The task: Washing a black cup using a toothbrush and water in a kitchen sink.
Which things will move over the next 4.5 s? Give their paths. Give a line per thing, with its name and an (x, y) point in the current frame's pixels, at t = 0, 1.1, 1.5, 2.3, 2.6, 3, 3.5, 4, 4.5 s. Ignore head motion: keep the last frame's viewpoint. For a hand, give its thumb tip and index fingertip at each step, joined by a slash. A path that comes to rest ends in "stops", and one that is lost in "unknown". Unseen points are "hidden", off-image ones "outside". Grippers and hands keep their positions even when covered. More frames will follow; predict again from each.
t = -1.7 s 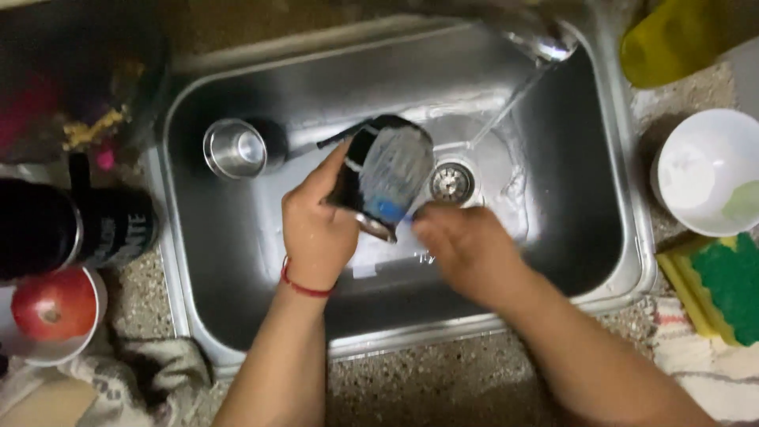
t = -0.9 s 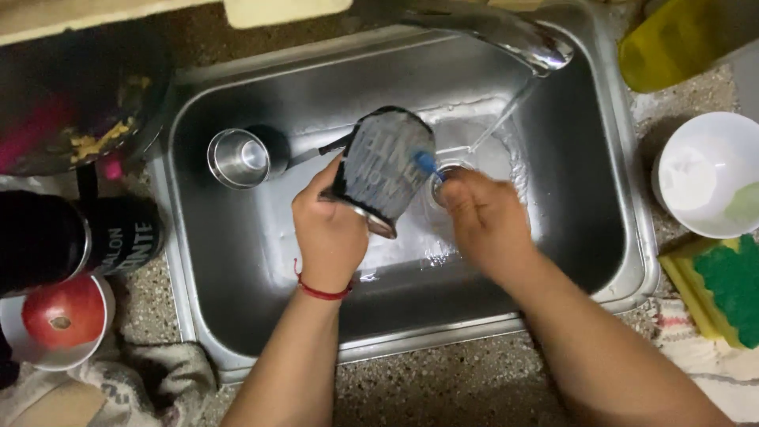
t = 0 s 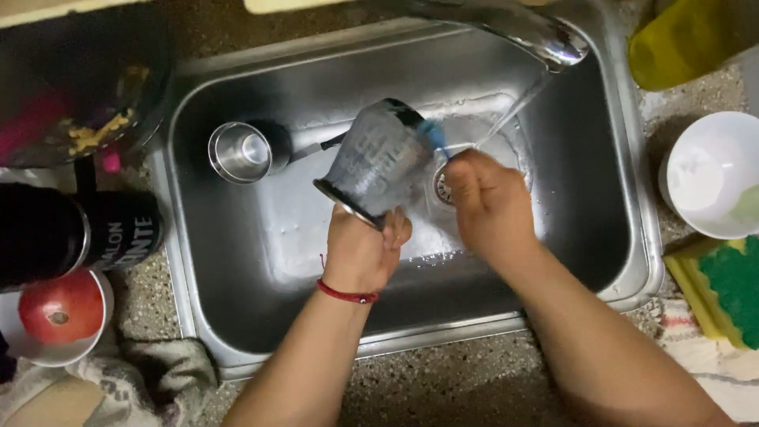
black cup with white lettering and steel rim: (376, 160) (384, 164) (378, 165) (391, 182) (394, 185) (381, 183) (383, 182) (390, 191) (389, 177)
blue and yellow toothbrush: (449, 160) (427, 206) (424, 209) (423, 226) (452, 179) (420, 223) (436, 195) (456, 182) (447, 197)
left hand: (390, 197)/(391, 194) (378, 193)/(381, 188) (361, 178)/(362, 171) (361, 179)/(365, 149) (341, 183)/(363, 148) (338, 186)/(347, 154) (343, 180)/(352, 149) (355, 184)/(360, 156) (372, 190)/(382, 197)
right hand: (439, 184)/(443, 199) (416, 225)/(417, 240) (429, 206)/(426, 230) (425, 223)/(425, 246) (458, 201)/(447, 209) (425, 224)/(430, 246) (454, 219)/(447, 225) (456, 174)/(468, 221) (447, 198)/(450, 211)

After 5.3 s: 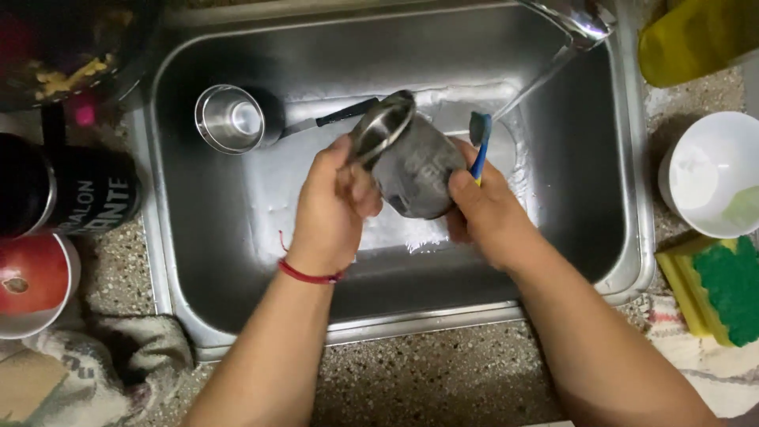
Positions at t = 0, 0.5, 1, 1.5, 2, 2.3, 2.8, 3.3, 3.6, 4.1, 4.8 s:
black cup with white lettering and steel rim: (409, 159) (366, 171) (362, 209) (372, 204) (377, 215) (374, 212) (373, 218) (377, 205) (392, 145) (417, 148) (379, 130)
blue and yellow toothbrush: (478, 170) (439, 187) (439, 215) (436, 210) (450, 200) (430, 231) (424, 231) (427, 212) (454, 170) (489, 145) (415, 180)
left hand: (346, 139)/(355, 191) (342, 148)/(364, 135) (327, 145)/(380, 164) (344, 146)/(392, 160) (356, 149)/(398, 167) (350, 149)/(402, 177) (363, 155)/(410, 170) (359, 149)/(394, 148) (344, 131)/(354, 133) (371, 161)/(393, 159) (366, 154)/(384, 140)
right hand: (457, 172)/(439, 147) (436, 185)/(424, 187) (443, 220)/(437, 232) (435, 213)/(441, 222) (450, 196)/(462, 221) (433, 228)/(429, 241) (418, 230)/(436, 245) (426, 213)/(434, 228) (449, 174)/(418, 181) (500, 142)/(456, 102) (429, 178)/(423, 180)

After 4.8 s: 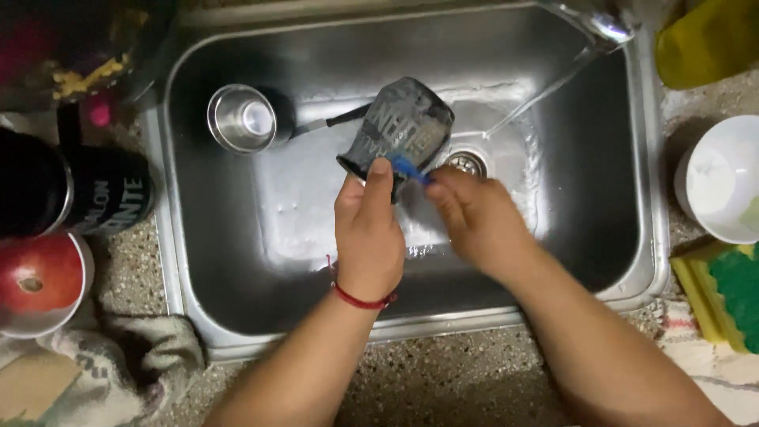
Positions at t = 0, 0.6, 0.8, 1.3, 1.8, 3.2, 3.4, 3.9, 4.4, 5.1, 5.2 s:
black cup with white lettering and steel rim: (397, 134) (393, 127) (392, 126) (407, 133) (403, 134) (408, 201) (396, 239) (387, 254) (395, 246) (426, 160) (424, 157)
blue and yellow toothbrush: (429, 183) (458, 156) (456, 150) (455, 160) (446, 177) (445, 184) (446, 227) (443, 240) (442, 239) (704, 72) (667, 110)
chrome faucet spout: (589, 14) (589, 14) (589, 14) (589, 14) (589, 14) (589, 14) (589, 14) hidden hidden (565, 28) (458, 38)
left hand: (384, 158)/(402, 144) (395, 174)/(413, 169) (393, 181)/(410, 186) (406, 180)/(413, 194) (415, 179)/(414, 183) (384, 150)/(359, 213) (390, 176)/(345, 221) (387, 181)/(364, 217) (414, 176)/(384, 206) (405, 155)/(383, 190) (404, 155)/(384, 189)
right hand: (444, 181)/(438, 183) (461, 158)/(453, 174) (454, 157)/(454, 172) (453, 172)/(447, 188) (434, 183)/(428, 195) (451, 176)/(479, 222) (441, 220)/(481, 249) (441, 237)/(461, 266) (428, 237)/(451, 255) (732, 64)/(612, 24) (647, 113)/(548, 76)

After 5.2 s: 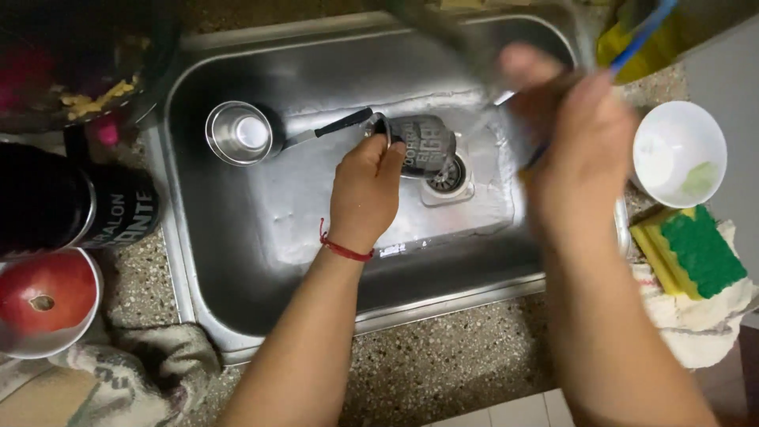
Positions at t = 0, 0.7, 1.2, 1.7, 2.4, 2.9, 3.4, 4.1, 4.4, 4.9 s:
black cup with white lettering and steel rim: (414, 146) (407, 159) (416, 158) (431, 160) (423, 146) (424, 150) (416, 163) (441, 140) (421, 140) (414, 131)
blue and yellow toothbrush: (605, 81) (449, 170) (466, 175) (459, 168) (438, 175) (476, 144) (446, 169) (473, 144) (454, 156) (463, 147)
chrome faucet spout: (445, 36) (429, 68) stops
left hand: (395, 146)/(380, 177) (372, 123)/(387, 136) (465, 182)/(379, 94) (409, 133)/(428, 105) (449, 158)/(417, 96) (409, 145)/(416, 126) (432, 136)/(404, 79) (462, 149)/(455, 130) (450, 138)/(445, 130) (434, 138)/(397, 93)
right hand: (591, 80)/(516, 64) (444, 139)/(412, 158) (452, 150)/(435, 132) (464, 132)/(429, 150) (448, 125)/(418, 128) (457, 127)/(445, 106) (447, 122)/(409, 156) (433, 193)/(424, 163) (437, 124)/(406, 121) (444, 127)/(431, 141)

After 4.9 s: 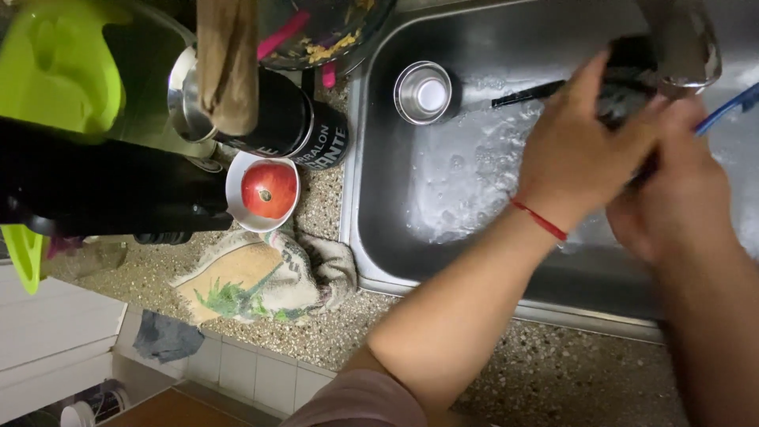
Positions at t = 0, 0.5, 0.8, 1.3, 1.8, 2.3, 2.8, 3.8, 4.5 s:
black cup with white lettering and steel rim: (629, 101) (644, 111) (630, 113) (634, 118) (624, 104) (659, 106) (649, 110) (645, 115) (615, 119)
blue and yellow toothbrush: (700, 130) (645, 185) (615, 215) (628, 194) (687, 127) (696, 142) (667, 150) (709, 132) (679, 151)
left hand: (662, 105)/(619, 51) (679, 131)/(664, 76) (679, 114)/(680, 99) (686, 123)/(671, 78) (658, 114)/(660, 86) (701, 148)/(664, 48) (659, 143)/(703, 47) (607, 55)/(613, 29) (578, 57)/(594, 39)
right hand: (678, 99)/(647, 119) (675, 92)/(636, 99) (664, 103)/(616, 98) (691, 95)/(625, 85) (644, 94)/(610, 108) (722, 78)/(648, 70) (707, 79)/(624, 114) (735, 67)/(655, 90) (695, 101)/(673, 79)

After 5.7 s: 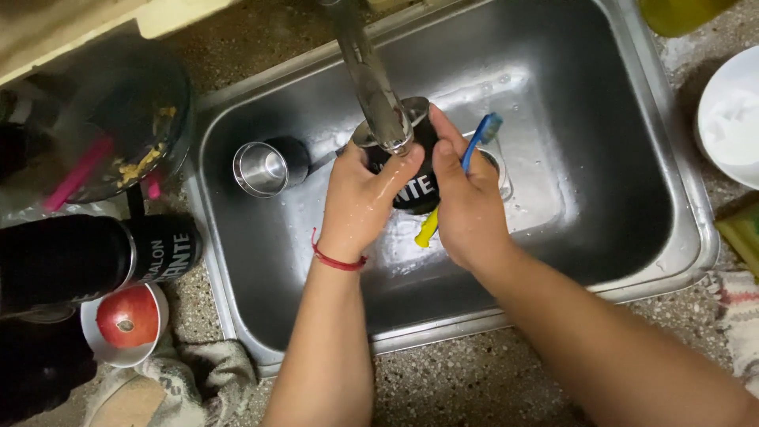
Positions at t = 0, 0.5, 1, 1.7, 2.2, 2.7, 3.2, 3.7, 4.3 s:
black cup with white lettering and steel rim: (406, 160) (420, 157) (424, 158) (393, 172) (398, 175) (400, 185) (394, 179) (400, 161) (401, 182)
blue and yellow toothbrush: (458, 176) (477, 161) (477, 160) (450, 161) (449, 172) (455, 172) (420, 161) (455, 144) (454, 170)
left hand: (424, 149)/(405, 130) (398, 160)/(399, 155) (382, 161)/(377, 147) (358, 162)/(381, 170) (385, 161)/(391, 192) (393, 177)/(396, 196) (387, 171)/(393, 189) (392, 164)/(385, 186) (375, 149)/(393, 157)
right hand: (451, 144)/(442, 112) (457, 124)/(443, 104) (455, 124)/(432, 138) (421, 125)/(407, 118) (439, 120)/(423, 158) (420, 171)/(418, 145) (407, 158)/(397, 158) (424, 147)/(423, 120) (410, 182)/(399, 152)

